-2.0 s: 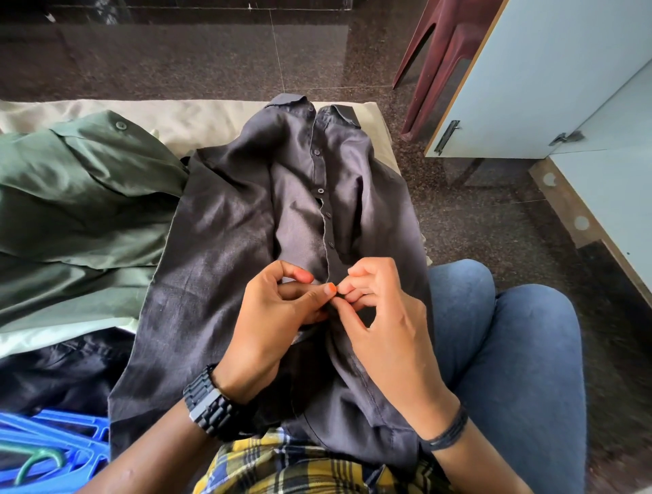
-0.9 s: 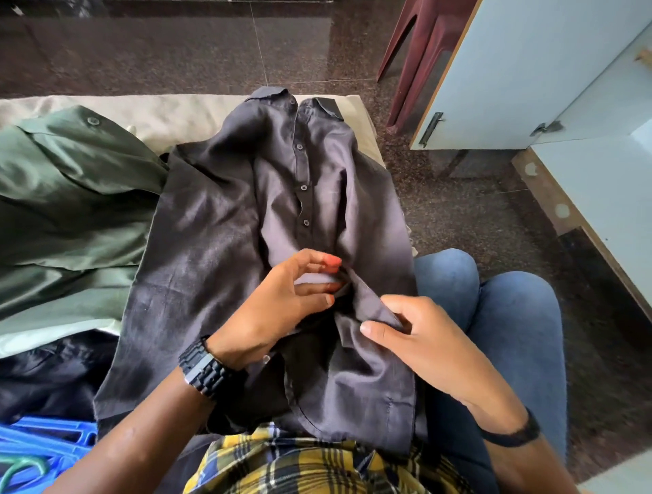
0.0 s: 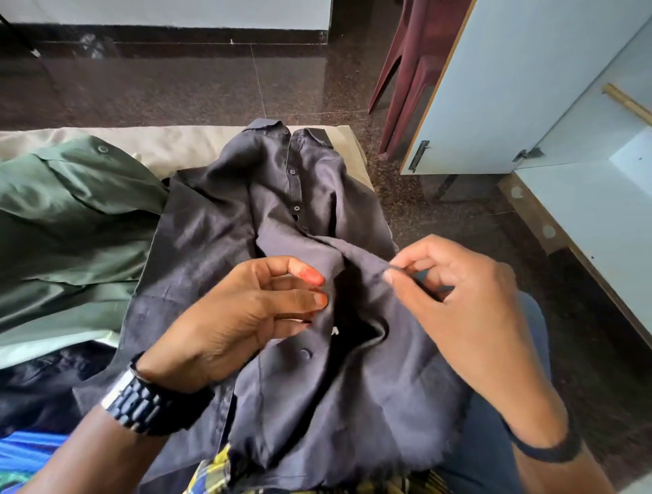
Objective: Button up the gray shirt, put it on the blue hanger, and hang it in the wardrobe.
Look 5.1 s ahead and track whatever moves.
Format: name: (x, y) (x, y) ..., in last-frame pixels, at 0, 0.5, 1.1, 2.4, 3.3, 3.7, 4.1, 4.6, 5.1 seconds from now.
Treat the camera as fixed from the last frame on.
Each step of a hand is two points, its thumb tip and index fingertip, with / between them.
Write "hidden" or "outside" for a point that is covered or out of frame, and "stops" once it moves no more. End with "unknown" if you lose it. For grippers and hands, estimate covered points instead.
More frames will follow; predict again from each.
gray button-up shirt: (290, 275) (278, 293) (280, 292) stops
left hand: (329, 316)/(323, 288) (353, 350)/(321, 332) (347, 330)/(308, 319) (349, 330)/(317, 325) (356, 333)/(319, 322) (356, 329)/(323, 315) (352, 329)/(322, 311) (370, 316)/(331, 299) (361, 391)/(357, 364)
right hand: (385, 273)/(392, 274) (351, 344)/(360, 329) (358, 338)/(364, 319) (350, 333)/(376, 305) (363, 334)/(381, 302) (368, 330)/(393, 312) (361, 331)/(385, 303) (368, 308)/(394, 295) (405, 396)/(382, 376)

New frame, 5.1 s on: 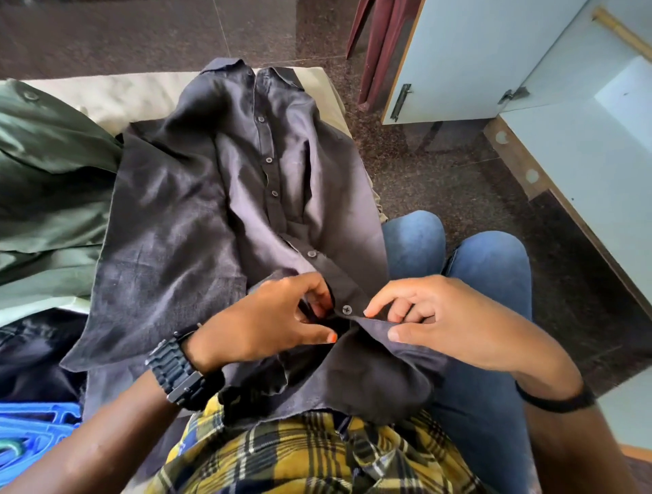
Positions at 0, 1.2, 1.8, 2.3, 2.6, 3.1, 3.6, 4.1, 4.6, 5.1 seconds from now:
gray button-up shirt: (255, 239) (259, 249) (259, 251) (220, 230) stops
blue plastic hanger: hidden hidden hidden outside outside outside outside outside (156, 73) (252, 46)
left hand: (341, 334)/(336, 308) (386, 335)/(382, 309) (316, 267)/(313, 227) (113, 222)/(111, 205) outside outside outside outside (126, 123)/(134, 124) (208, 46)/(207, 73)
right hand: (383, 333)/(359, 316) (388, 306)/(376, 299) (327, 274)/(316, 285) (145, 225)/(125, 224) outside outside outside outside (176, 113)/(178, 108) (281, 9)/(280, 6)

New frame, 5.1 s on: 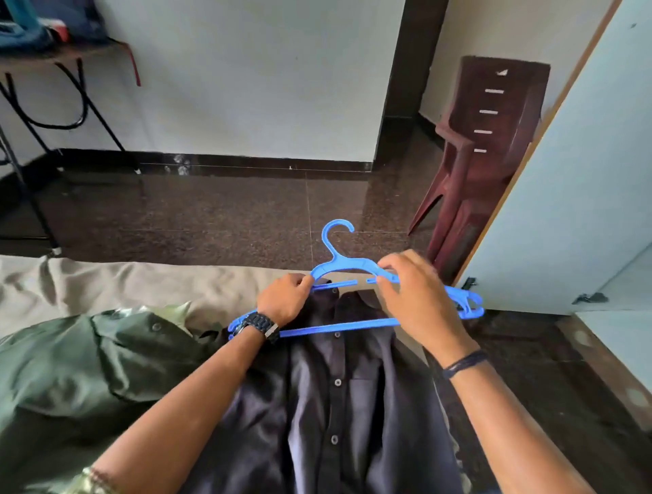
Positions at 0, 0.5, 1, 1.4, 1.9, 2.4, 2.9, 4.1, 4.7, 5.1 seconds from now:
gray button-up shirt: (331, 402) (326, 394) (332, 397) (329, 396) (322, 391) (315, 389) (312, 393) (320, 378) (320, 386) (322, 388)
blue plastic hanger: (348, 292) (375, 281) (400, 282) (402, 283) (361, 283) (332, 283) (316, 268) (315, 250) (312, 263) (306, 267)
left hand: (308, 275)/(301, 297) (309, 251)/(316, 264) (310, 275)/(302, 282) (301, 259)/(303, 258) (326, 253)/(320, 246) (324, 258)/(321, 255) (297, 242)/(287, 243) (275, 229)/(268, 227) (335, 249)/(340, 221) (365, 269)/(381, 256)
right hand: (381, 276)/(381, 272) (409, 284)/(430, 300) (424, 282)/(447, 302) (432, 281)/(453, 300) (383, 282)/(413, 290) (351, 282)/(362, 294) (415, 285)/(405, 286) (398, 277)/(406, 265) (396, 276)/(394, 260) (394, 296)/(401, 281)

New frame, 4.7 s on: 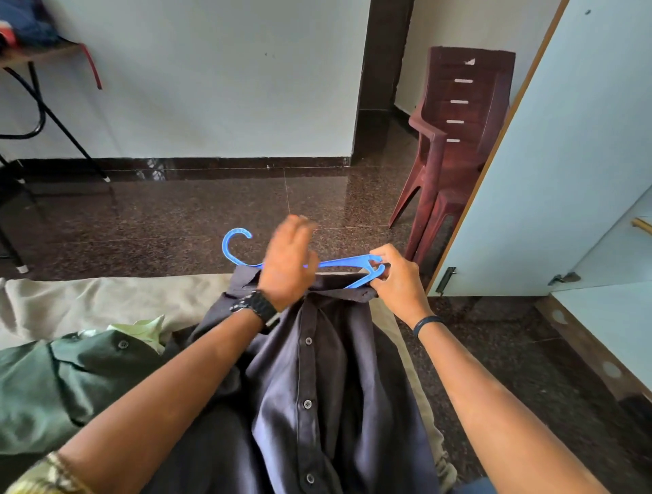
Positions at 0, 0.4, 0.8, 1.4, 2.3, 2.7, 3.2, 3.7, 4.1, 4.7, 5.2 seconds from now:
gray button-up shirt: (301, 392) (304, 394) (286, 410) (286, 410) (264, 386) (253, 395) (248, 393) (248, 386) (258, 389) (257, 390) (256, 399)
blue plastic hanger: (285, 267) (280, 271) (273, 282) (283, 293) (314, 270) (288, 275) (261, 257) (264, 255) (269, 269) (265, 263) (274, 282)
left hand: (308, 251)/(311, 222) (341, 269)/(356, 255) (334, 280)/(349, 267) (224, 274)/(221, 268) (293, 243)/(273, 241) (272, 242)/(255, 250) (237, 232)/(227, 238) (231, 227)/(223, 236) (237, 241)/(225, 254) (229, 239)/(220, 252) (243, 257)/(236, 268)
right hand: (372, 274)/(369, 258) (371, 295)/(377, 278) (367, 304)/(366, 291) (322, 299)/(328, 302) (343, 289)/(346, 299) (326, 296)/(327, 296) (314, 319)/(312, 297) (314, 326)/(303, 319) (332, 315)/(338, 314) (325, 304)/(327, 312) (318, 306)/(321, 297)

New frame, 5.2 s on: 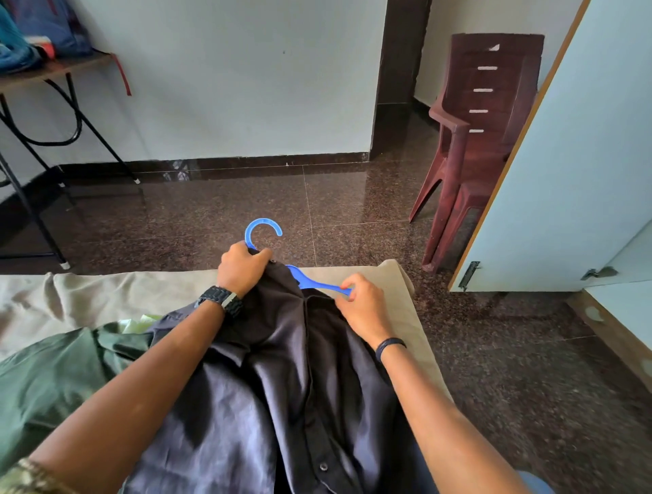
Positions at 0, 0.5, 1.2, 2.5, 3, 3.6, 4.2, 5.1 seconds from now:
gray button-up shirt: (280, 387) (276, 391) (281, 398) (288, 403) (305, 389) (292, 380) (296, 374) (302, 312)
blue plastic hanger: (295, 275) (294, 279) (304, 289) (311, 287) (313, 285) (299, 262) (308, 256) (315, 143)
left hand: (266, 251)/(259, 261) (280, 257)/(251, 255) (304, 292)/(299, 309) (283, 300)/(274, 295) (300, 275)/(283, 276) (279, 243)/(270, 247) (288, 234)/(281, 238) (287, 112)/(288, 89)
right hand: (338, 299)/(341, 290) (292, 296)/(306, 299) (308, 299)/(309, 296) (340, 303)/(336, 295) (352, 316)/(357, 311) (373, 316)/(375, 321) (393, 281)/(390, 286) (363, 203)/(342, 199)

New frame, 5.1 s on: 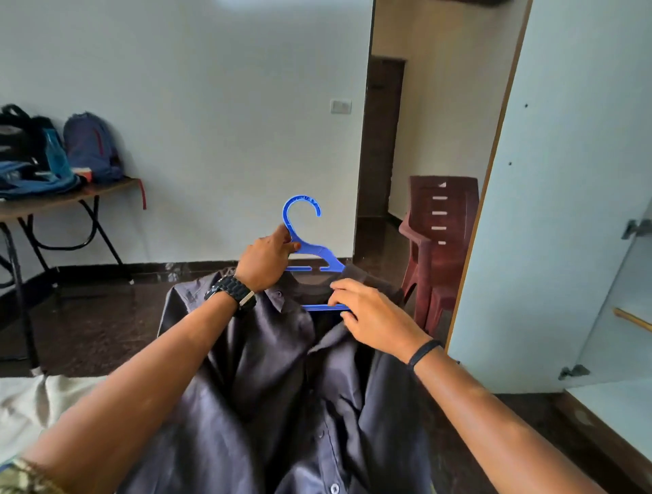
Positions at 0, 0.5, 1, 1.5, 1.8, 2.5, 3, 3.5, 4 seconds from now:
gray button-up shirt: (301, 397) (339, 256) (360, 202) (393, 175) (409, 169) (447, 152) (409, 96) outside outside
blue plastic hanger: (311, 262) (337, 86) (358, 5) outside outside outside outside (319, 335) (312, 381)
left hand: (292, 242)/(293, 227) (307, 48)/(302, 50) outside outside outside outside outside (302, 337)/(270, 358) (297, 372)/(276, 357)
right hand: (347, 307)/(331, 303) (427, 108)/(443, 120) outside outside outside outside outside (370, 351)/(373, 359) (343, 383)/(352, 375)

